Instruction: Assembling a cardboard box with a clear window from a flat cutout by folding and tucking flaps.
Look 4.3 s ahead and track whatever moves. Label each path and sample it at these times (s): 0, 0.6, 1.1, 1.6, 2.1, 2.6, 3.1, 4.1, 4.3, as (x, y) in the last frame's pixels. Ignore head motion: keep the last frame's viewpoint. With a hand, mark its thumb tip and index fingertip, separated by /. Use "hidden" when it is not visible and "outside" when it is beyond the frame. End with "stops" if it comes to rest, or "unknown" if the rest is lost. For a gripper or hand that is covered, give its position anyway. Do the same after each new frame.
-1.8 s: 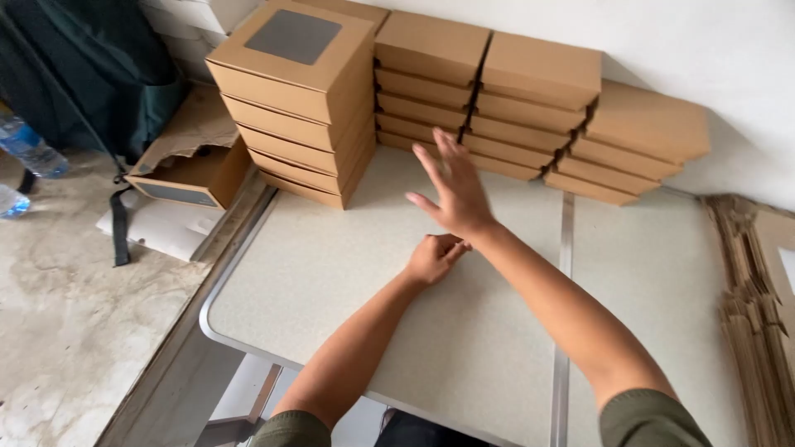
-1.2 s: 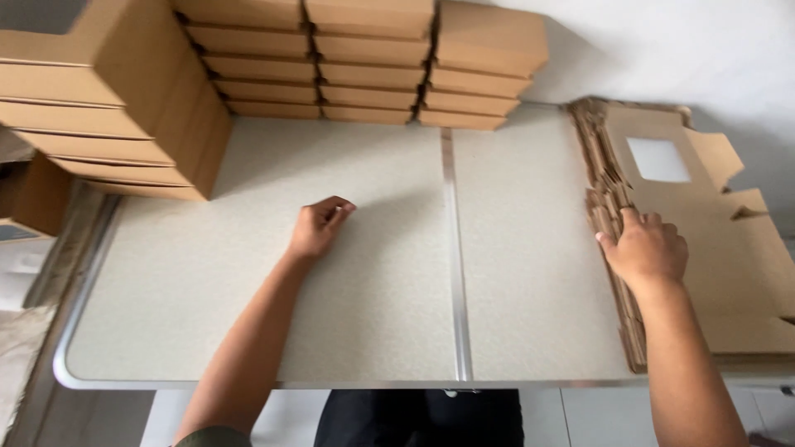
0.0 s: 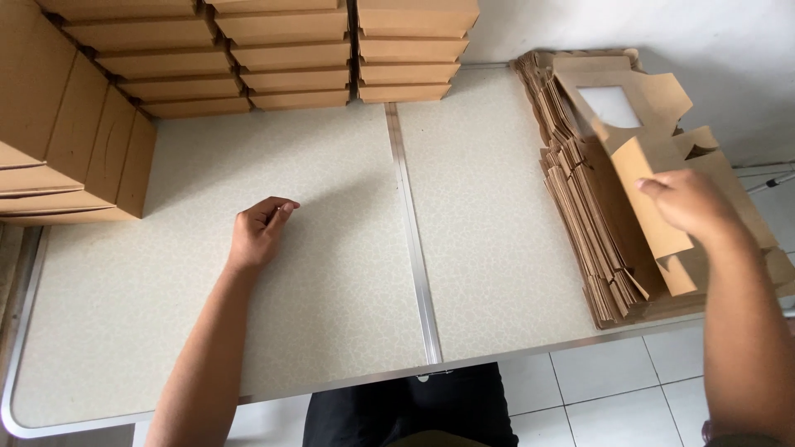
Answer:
brown cardboard box cutout with clear window: (658, 174) (476, 207) (350, 249) (362, 243) (365, 254) (356, 259) (348, 257) (357, 259) (363, 251)
left hand: (289, 205)/(297, 212) (290, 210)/(295, 212) (288, 213)/(294, 207) (305, 230)/(295, 206) (305, 225)/(300, 185) (304, 211)/(314, 168) (308, 233)/(316, 155) (327, 180)/(306, 134) (317, 162)/(288, 119)
right hand: (638, 183)/(644, 180) (481, 212)/(486, 226) (302, 289)/(327, 293) (415, 181)/(442, 148) (405, 197)/(397, 167) (396, 196)/(395, 171) (405, 213)/(397, 172) (360, 161)/(383, 111) (397, 160)/(395, 107)

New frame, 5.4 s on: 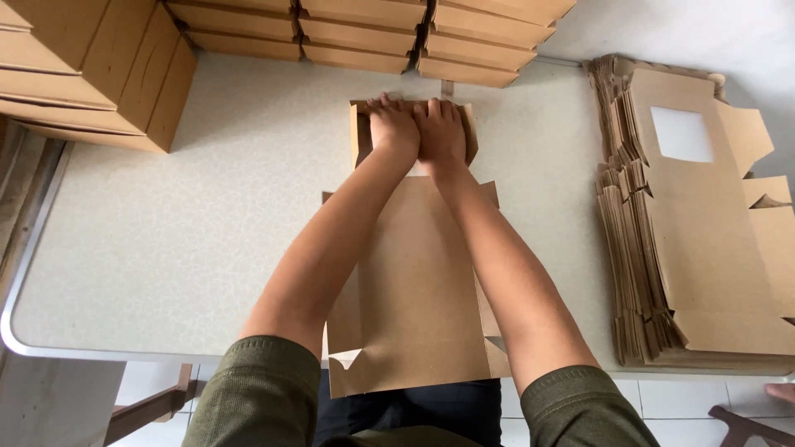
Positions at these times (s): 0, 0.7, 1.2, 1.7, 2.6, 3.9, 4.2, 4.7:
brown cardboard box cutout with clear window: (416, 233) (411, 230) (413, 231) (411, 228) (408, 223) (397, 205) stops
left hand: (408, 117)/(399, 105) (395, 127)/(403, 97) (394, 129)/(394, 100) (399, 119)/(393, 95) (409, 136)/(393, 109) (337, 148)/(331, 141) (347, 158)/(351, 160) (352, 180)/(358, 175)
right hand: (414, 132)/(419, 114) (430, 113)/(434, 107) (436, 120)/(450, 109) (435, 119)/(451, 107) (438, 108)/(450, 95) (451, 188)/(478, 155) (451, 189)/(466, 161) (454, 193)/(447, 183)

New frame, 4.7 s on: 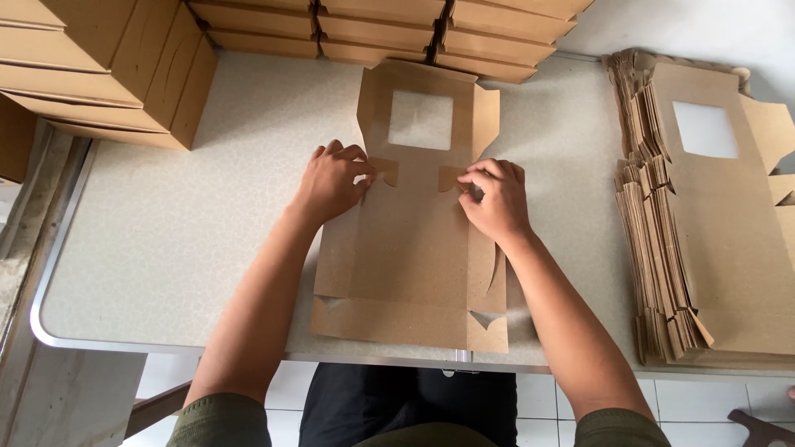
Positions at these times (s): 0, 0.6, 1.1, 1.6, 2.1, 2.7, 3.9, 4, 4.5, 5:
left hand: (366, 181)/(372, 177) (332, 173)/(359, 161) (349, 217)/(350, 222) (374, 248)/(383, 240) (367, 273)/(381, 214) (361, 293)/(382, 211) (335, 294)/(375, 211) (326, 311)/(370, 213) (369, 340)/(372, 226) (363, 338)/(411, 271)
right hand: (469, 194)/(461, 183) (487, 189)/(470, 174) (510, 218)/(513, 231) (472, 264)/(471, 244) (468, 300)/(462, 230) (464, 294)/(468, 218) (499, 295)/(479, 229) (504, 321)/(475, 235) (452, 336)/(470, 235) (456, 328)/(437, 289)

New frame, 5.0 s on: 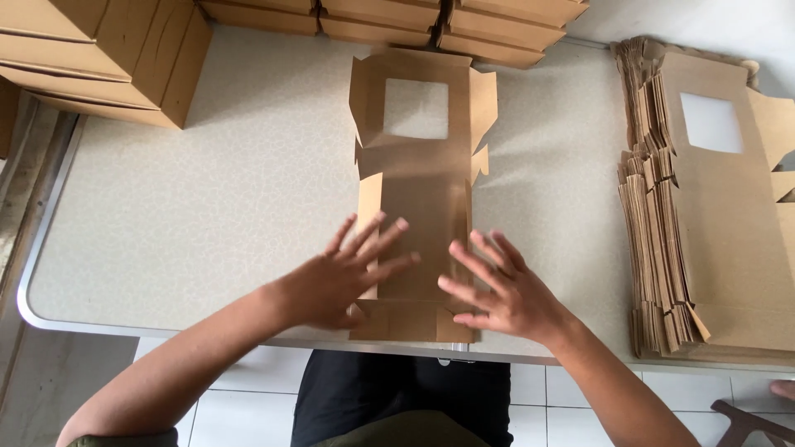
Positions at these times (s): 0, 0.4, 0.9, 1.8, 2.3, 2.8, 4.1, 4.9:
left hand: (358, 328)/(409, 262) (351, 333)/(379, 301) (379, 225)/(383, 182) (372, 174)/(362, 172) (378, 243)/(368, 216) (348, 331)/(363, 301) (373, 288)/(356, 278) (394, 293)/(387, 274)
right hand: (453, 319)/(436, 280) (463, 340)/(483, 306) (463, 309)/(465, 279) (465, 205)/(480, 169) (421, 383)/(432, 326) (422, 350)/(440, 312) (404, 301)/(415, 285) (405, 284)/(429, 279)

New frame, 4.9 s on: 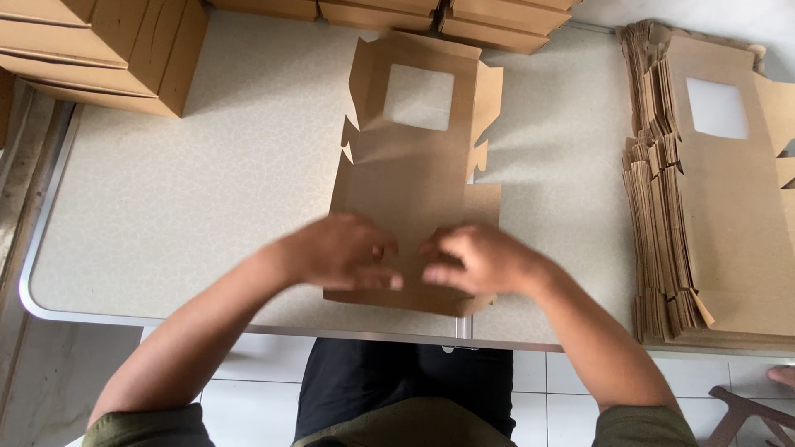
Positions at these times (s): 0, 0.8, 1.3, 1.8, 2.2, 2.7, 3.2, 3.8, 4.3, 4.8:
left hand: (401, 279)/(394, 260) (345, 273)/(320, 266) (340, 303)/(343, 276) (324, 310)/(359, 241) (334, 300)/(340, 238) (341, 276)/(342, 238) (347, 273)/(345, 245) (357, 269)/(361, 230) (343, 260)/(344, 235) (328, 235)/(337, 240)
right hand: (413, 269)/(436, 265) (489, 260)/(505, 260) (480, 309)/(487, 261) (464, 323)/(478, 253) (466, 327)/(488, 260) (473, 308)/(492, 256) (453, 288)/(464, 266) (450, 277)/(465, 237) (462, 281)/(472, 246) (471, 254)/(480, 246)

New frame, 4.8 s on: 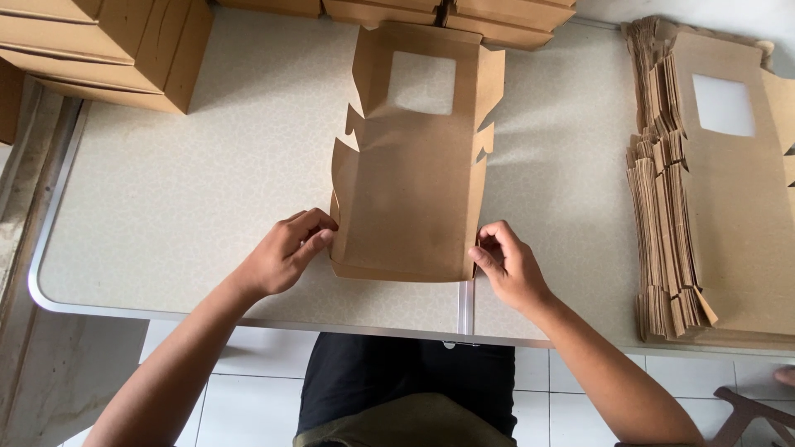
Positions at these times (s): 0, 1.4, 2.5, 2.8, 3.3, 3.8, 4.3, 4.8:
brown cardboard box cutout with clear window: (416, 159) (437, 158) (435, 158) (434, 158) (434, 158) (437, 157) (438, 155) (437, 163)
left hand: (328, 231)/(337, 236) (387, 239)/(382, 252) (397, 236)/(396, 210) (386, 268)/(389, 225) (389, 258)/(383, 228) (390, 262)/(375, 229) (386, 236)/(389, 210) (370, 215)/(382, 200)
right hand: (471, 251)/(480, 243) (381, 298)/(382, 276) (380, 281)/(372, 263) (385, 279)/(385, 253) (488, 246)/(486, 204) (490, 277)/(501, 242) (527, 194)/(529, 172) (509, 161)/(502, 127)

